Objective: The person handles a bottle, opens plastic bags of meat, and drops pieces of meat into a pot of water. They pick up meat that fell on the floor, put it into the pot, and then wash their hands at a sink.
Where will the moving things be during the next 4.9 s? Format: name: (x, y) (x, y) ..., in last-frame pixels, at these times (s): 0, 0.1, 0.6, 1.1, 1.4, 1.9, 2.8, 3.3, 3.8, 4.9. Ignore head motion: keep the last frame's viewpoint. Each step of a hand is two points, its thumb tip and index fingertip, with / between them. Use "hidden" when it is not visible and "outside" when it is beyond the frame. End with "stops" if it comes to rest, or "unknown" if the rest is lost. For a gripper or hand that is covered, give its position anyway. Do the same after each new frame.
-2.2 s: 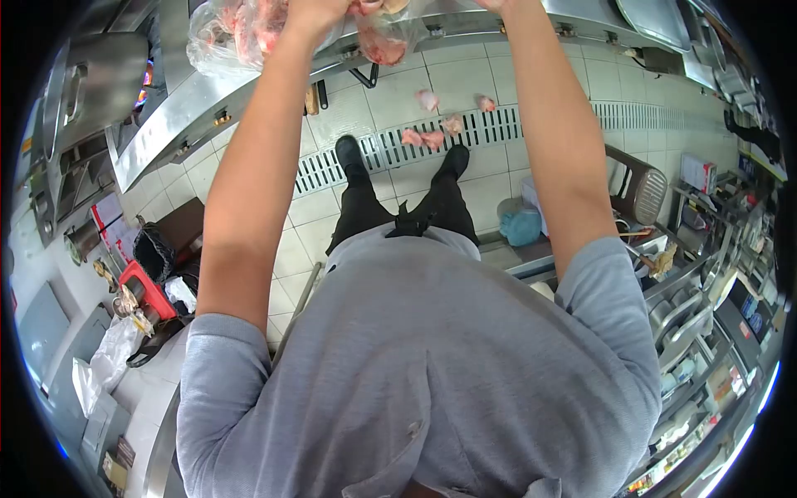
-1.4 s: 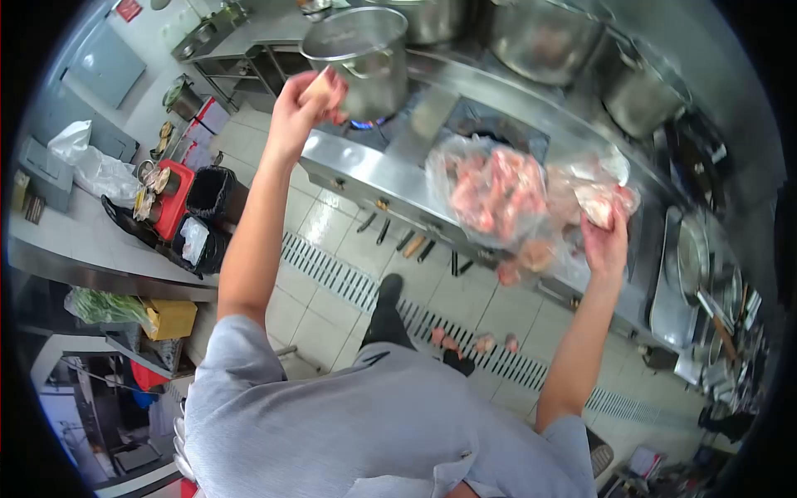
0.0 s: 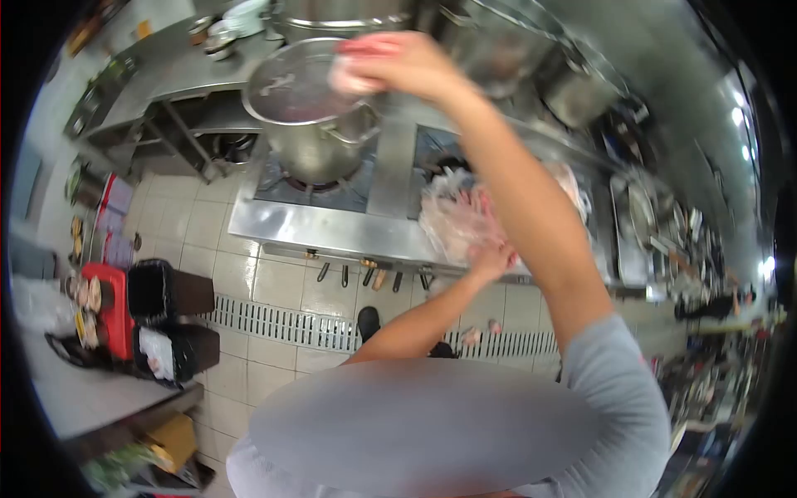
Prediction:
red and white meat chunk: (356, 67) (318, 77) hidden hidden hidden hidden hidden hidden hidden hidden
clear blood-stained plastic bag: (458, 227) (438, 236) (403, 247) (364, 309) (280, 367) (151, 365) hidden hidden hidden hidden
torn scrap of clear plastic: hidden hidden hidden hidden hidden hidden (393, 316) (393, 316) (396, 312) (387, 290)
left hand: (518, 245)/(514, 248) (509, 234)/(507, 226) (431, 265)/(434, 269) (352, 342)/(347, 346) (264, 372)/(264, 375) (143, 369)/(145, 371) (386, 319)/(387, 312) (392, 318)/(402, 310) (398, 299)/(396, 299) (405, 281)/(398, 264)
right hand: (354, 67)/(353, 53) (309, 88)/(311, 76) (457, 189)/(457, 168) (472, 349)/(468, 345) (491, 368)/(492, 372) (406, 332)/(409, 340) (422, 374)/(421, 373) (387, 336)/(397, 337) (396, 326)/(400, 326) (405, 328)/(415, 330)

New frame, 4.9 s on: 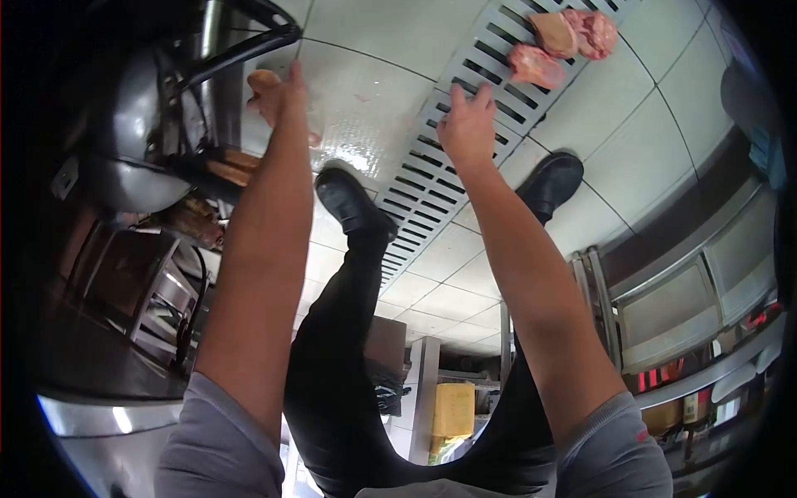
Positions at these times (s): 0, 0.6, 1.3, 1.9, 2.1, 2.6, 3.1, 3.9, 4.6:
red meat chunk with tan skin: hidden (555, 97) (550, 173) hidden hidden hidden hidden hidden hidden
round white-skinned meat chunk: (264, 90) (458, 41) (520, 126) hidden hidden hidden hidden outside hidden
pink meat chunk: (536, 67) (536, 67) (552, 128) (208, 486) outside hidden hidden hidden hidden
torn scrap of clear plastic: (311, 128) (474, 102) (524, 213) outside outside outside outside outside hidden
left hand: (299, 66)/(247, 88) (478, 55)/(447, 35) (545, 166)/(520, 107) unknown
right hand: (442, 110)/(466, 83) (567, 93)/(566, 80) (576, 180)/(563, 122) unknown

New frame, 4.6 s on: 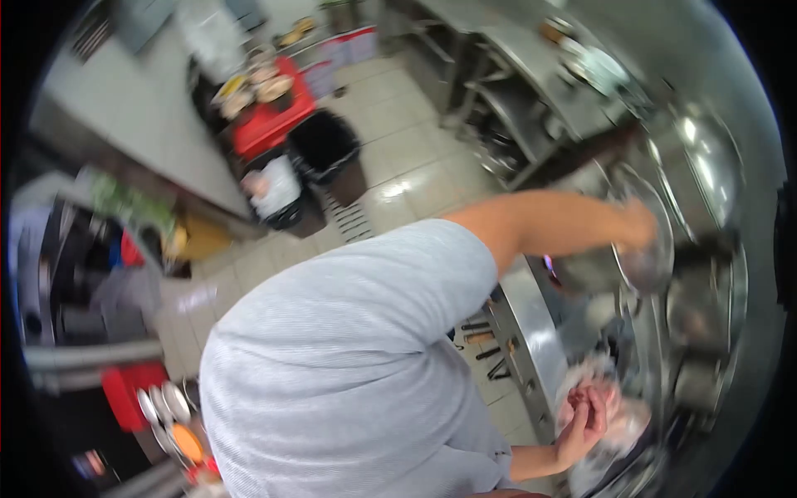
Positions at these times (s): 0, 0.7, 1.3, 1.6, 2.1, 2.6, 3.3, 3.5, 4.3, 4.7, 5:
left hand: (629, 245)/(635, 237) (303, 130)/(295, 121) (292, 140)/(287, 150) (326, 94)/(326, 98) outside outside outside outside outside outside (337, 2)/(339, 6)
right hand: (582, 402)/(589, 388) (440, 69)/(435, 64) outside outside outside outside outside outside outside outside (413, 0)/(421, 4)

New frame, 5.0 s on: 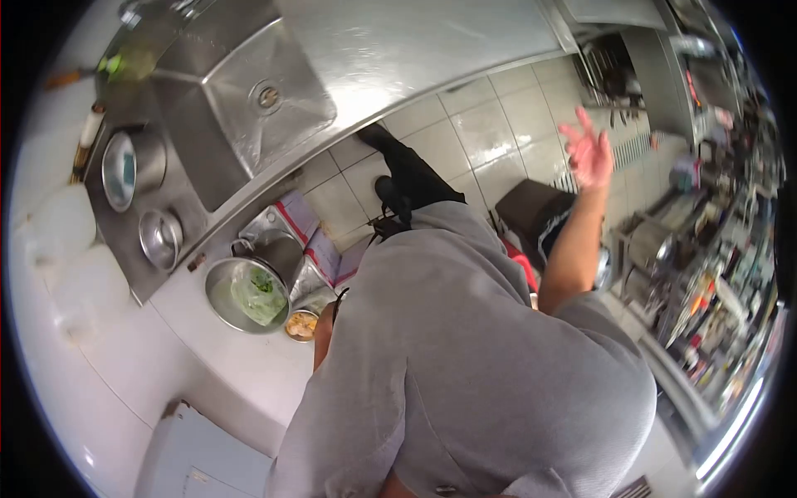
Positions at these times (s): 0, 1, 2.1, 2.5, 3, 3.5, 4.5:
left hand: (339, 302)/(338, 291) (488, 189)/(479, 181) (641, 127)/(635, 124) (665, 154)/(660, 150) (680, 150)/(675, 146) (692, 175)/(688, 170) (693, 175)/(690, 174)
right hand: (593, 135)/(568, 112) (566, 221)/(559, 217) (631, 217)/(624, 216) (657, 239)/(653, 237) (666, 247)/(662, 247) (676, 259)/(670, 257) (683, 230)/(680, 231)

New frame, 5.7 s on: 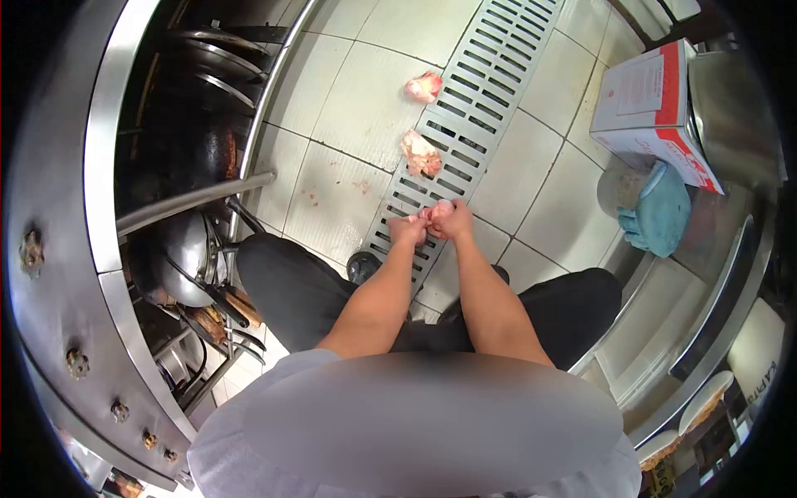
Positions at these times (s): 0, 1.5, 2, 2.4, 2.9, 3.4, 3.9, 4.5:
tan-skinned meat wedge: hidden (439, 177) (457, 186) hidden hidden hidden hidden hidden
meat bone with round white joint: (438, 214) (404, 171) (394, 175) hidden hidden hidden hidden hidden
large pale meat bone: (421, 153) (424, 145) (430, 137) hidden hidden hidden hidden hidden
left hand: (425, 215)/(400, 218) (401, 154)/(409, 154) (387, 153)/(401, 144) unknown
right hand: (433, 210)/(452, 202) (426, 170)/(429, 161) (445, 190)/(441, 164) unknown

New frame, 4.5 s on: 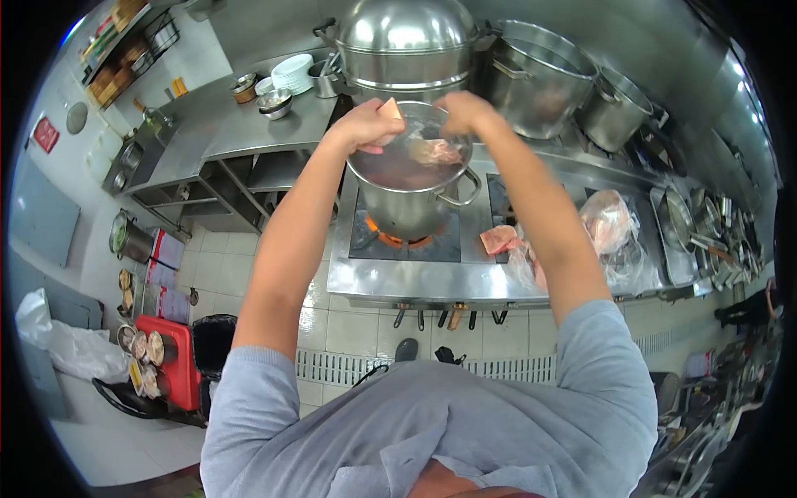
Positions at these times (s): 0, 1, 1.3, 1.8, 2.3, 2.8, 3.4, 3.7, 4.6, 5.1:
tan-skinned meat wedge: (499, 239) (515, 209) (451, 131) (459, 151) hidden hidden hidden hidden hidden hidden
small pink meat bone: (561, 349) (561, 349) (561, 349) (561, 349) (561, 349) (561, 349) (564, 362) (589, 345) (397, 133) hidden
left hand: (405, 126)/(394, 112) (283, 428)/(276, 425) (375, 464)/(373, 462) (343, 414)/(337, 406) (460, 364)/(453, 357) (485, 378)/(476, 377) (471, 414)/(463, 416) (459, 474)/(455, 476) (294, 437)/(296, 436) (305, 425)/(311, 425)
right hand: (451, 128)/(443, 108) (511, 219)/(519, 197) (457, 144)/(456, 109) (541, 89)/(540, 64) (628, 374)/(630, 373) (564, 370)/(568, 367) (562, 360)/(569, 356) (584, 350)/(588, 337) (405, 137)/(397, 113) (160, 100)/(154, 99)

